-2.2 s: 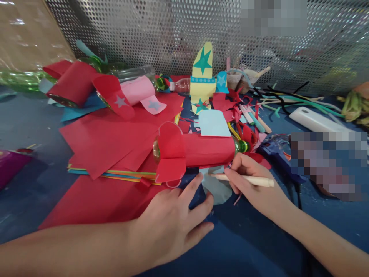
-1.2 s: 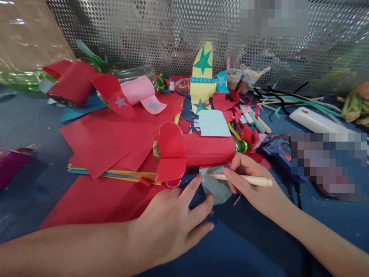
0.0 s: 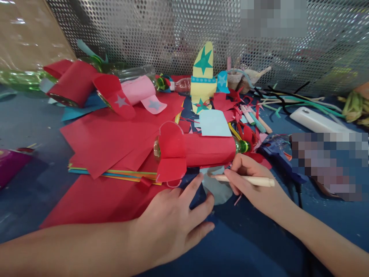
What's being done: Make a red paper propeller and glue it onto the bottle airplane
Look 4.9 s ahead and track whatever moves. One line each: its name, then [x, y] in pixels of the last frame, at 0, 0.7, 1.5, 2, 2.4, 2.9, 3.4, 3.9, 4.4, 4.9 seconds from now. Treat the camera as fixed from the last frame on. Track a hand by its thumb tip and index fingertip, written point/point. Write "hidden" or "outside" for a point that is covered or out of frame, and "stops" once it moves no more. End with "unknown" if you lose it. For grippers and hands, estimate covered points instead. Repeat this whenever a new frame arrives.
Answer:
right hand: [224, 171]/[238, 179] [225, 171]/[238, 180] [231, 165]/[240, 177] [227, 173]/[235, 177] [224, 174]/[235, 179] [225, 171]/[237, 179] stops

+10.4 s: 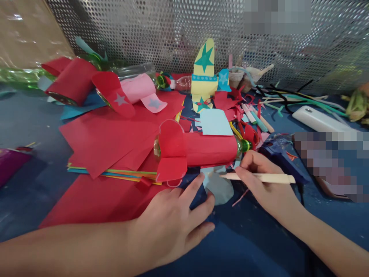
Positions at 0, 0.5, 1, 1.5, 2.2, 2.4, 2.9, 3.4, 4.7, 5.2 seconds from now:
cream marker pen: [258, 177] [250, 178] [249, 178] [251, 177] [252, 177] [255, 177] [250, 178] stops
right hand: [237, 169]/[251, 179] [229, 171]/[241, 179] [229, 170]/[240, 177] [231, 169]/[242, 177] [232, 169]/[245, 178] [233, 169]/[246, 178] [229, 171]/[241, 179] stops

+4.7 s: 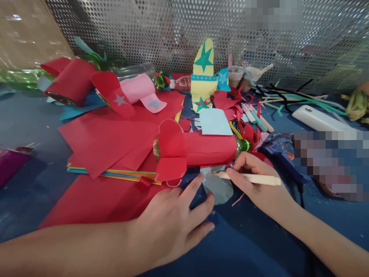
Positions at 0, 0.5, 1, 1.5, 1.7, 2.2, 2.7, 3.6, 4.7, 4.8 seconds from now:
right hand: [227, 171]/[239, 178] [228, 168]/[241, 177] [231, 167]/[243, 177] [231, 167]/[244, 176] [230, 168]/[243, 177] [230, 168]/[243, 177] [232, 168]/[244, 177] [235, 169]/[248, 178] [233, 172]/[246, 180] [233, 171]/[246, 180]

